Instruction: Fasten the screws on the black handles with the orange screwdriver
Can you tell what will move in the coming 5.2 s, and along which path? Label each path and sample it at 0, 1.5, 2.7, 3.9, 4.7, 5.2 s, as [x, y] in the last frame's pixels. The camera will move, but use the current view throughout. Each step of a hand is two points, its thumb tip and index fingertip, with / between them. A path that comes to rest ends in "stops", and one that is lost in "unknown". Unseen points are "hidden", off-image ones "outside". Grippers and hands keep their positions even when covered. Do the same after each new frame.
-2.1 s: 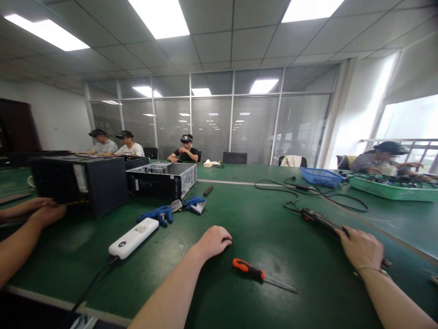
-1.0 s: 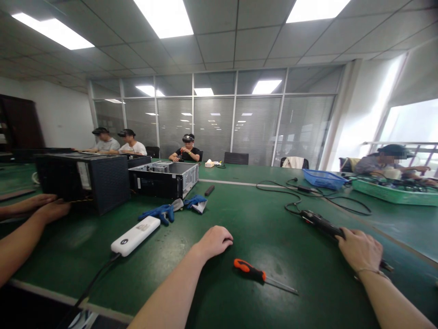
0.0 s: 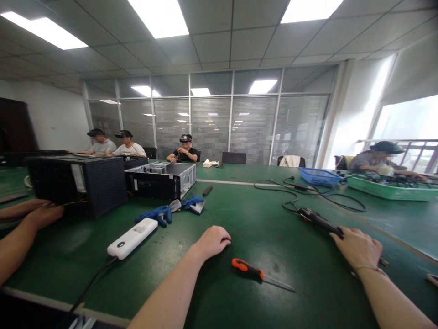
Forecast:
black corded electric screwdriver body: [337, 233] [333, 235] [333, 237] [343, 237] [350, 237] [353, 239]
black handle cover shell: [326, 224] [322, 225] [320, 225] [331, 227] [338, 226] [340, 228]
right hand: [332, 231]/[338, 230] [332, 236]/[332, 229] [325, 234]/[338, 243] [339, 230]/[343, 237] [347, 231]/[351, 232] [352, 234]/[358, 238]

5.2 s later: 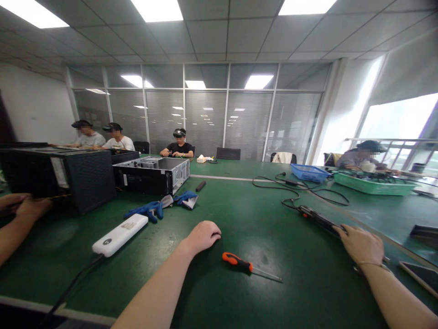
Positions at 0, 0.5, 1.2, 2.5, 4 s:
black handle cover shell: [326, 222] [328, 225] [325, 219] [263, 223] [244, 243]
right hand: [336, 227]/[341, 231] [344, 226]/[340, 228] [334, 225]/[334, 221] [274, 229]/[268, 223] [327, 232]/[332, 235]

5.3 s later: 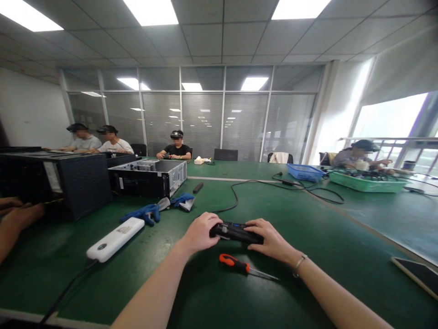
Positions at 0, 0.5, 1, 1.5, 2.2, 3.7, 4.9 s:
orange and black screwdriver: [247, 269] [247, 269] [247, 269] [247, 269] [247, 269] [232, 209] [219, 226]
black handle cover shell: [237, 234] [231, 227] [229, 227] [229, 227] [230, 224] [225, 228] [214, 228]
left hand: [218, 237]/[224, 225] [215, 234]/[219, 221] [212, 235]/[216, 222] [212, 236]/[217, 222] [215, 230]/[217, 216] [217, 236]/[218, 224] [216, 235]/[218, 223]
right hand: [251, 247]/[245, 231] [248, 234]/[241, 223] [246, 233]/[239, 222] [246, 233]/[239, 223] [246, 230]/[239, 221] [232, 215]/[232, 195] [225, 231]/[217, 216]

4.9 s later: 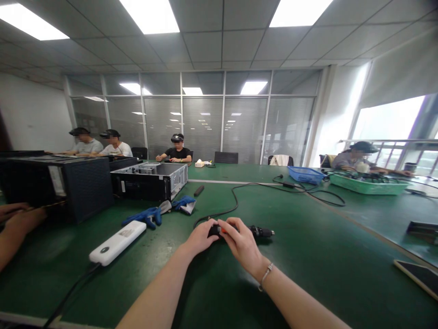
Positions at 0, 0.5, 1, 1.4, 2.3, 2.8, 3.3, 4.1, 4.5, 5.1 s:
orange and black screwdriver: [220, 229] [221, 225] [223, 228] [222, 227] [231, 218] [234, 216] [237, 213] [228, 206] stops
black corded electric screwdriver body: [249, 233] [250, 234] [247, 234] [247, 233] [240, 234] [236, 233] [237, 233] [234, 233] stops
black handle cover shell: [216, 231] [215, 231] [216, 230] [216, 230] [228, 232] [228, 230] [228, 231] [226, 230] stops
right hand: [227, 234]/[219, 219] [228, 233]/[219, 218] [227, 235]/[219, 218] [228, 235]/[218, 220] [235, 224]/[235, 208] [236, 219]/[239, 203] [237, 216]/[244, 200] [230, 204]/[230, 188] [230, 209]/[232, 191] [230, 210]/[232, 193]

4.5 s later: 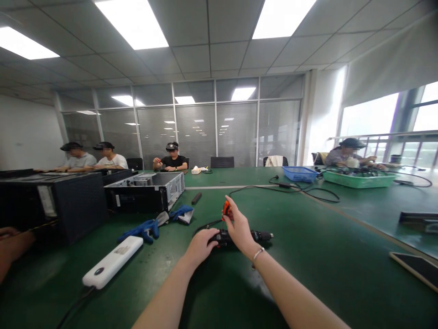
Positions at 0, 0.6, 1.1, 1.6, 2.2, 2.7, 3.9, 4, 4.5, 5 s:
orange and black screwdriver: [224, 214] [227, 215] [225, 218] [225, 218] [225, 217] [225, 218] [215, 228] [216, 228] [214, 231] [214, 233]
black corded electric screwdriver body: [233, 239] [231, 238] [231, 239] [230, 238] [230, 238] [230, 239] [242, 238] stops
left hand: [216, 244]/[220, 233] [215, 241]/[219, 229] [215, 243]/[218, 230] [214, 241]/[215, 232] [209, 241]/[211, 235] [207, 242]/[211, 234] [207, 240]/[211, 239] stops
right hand: [226, 216]/[227, 197] [226, 217]/[228, 199] [225, 219]/[222, 203] [226, 219]/[224, 202] [228, 218]/[225, 202] [228, 219]/[226, 202] [218, 233]/[215, 218] [219, 232]/[216, 217] [217, 235]/[212, 222] [217, 238]/[211, 224]

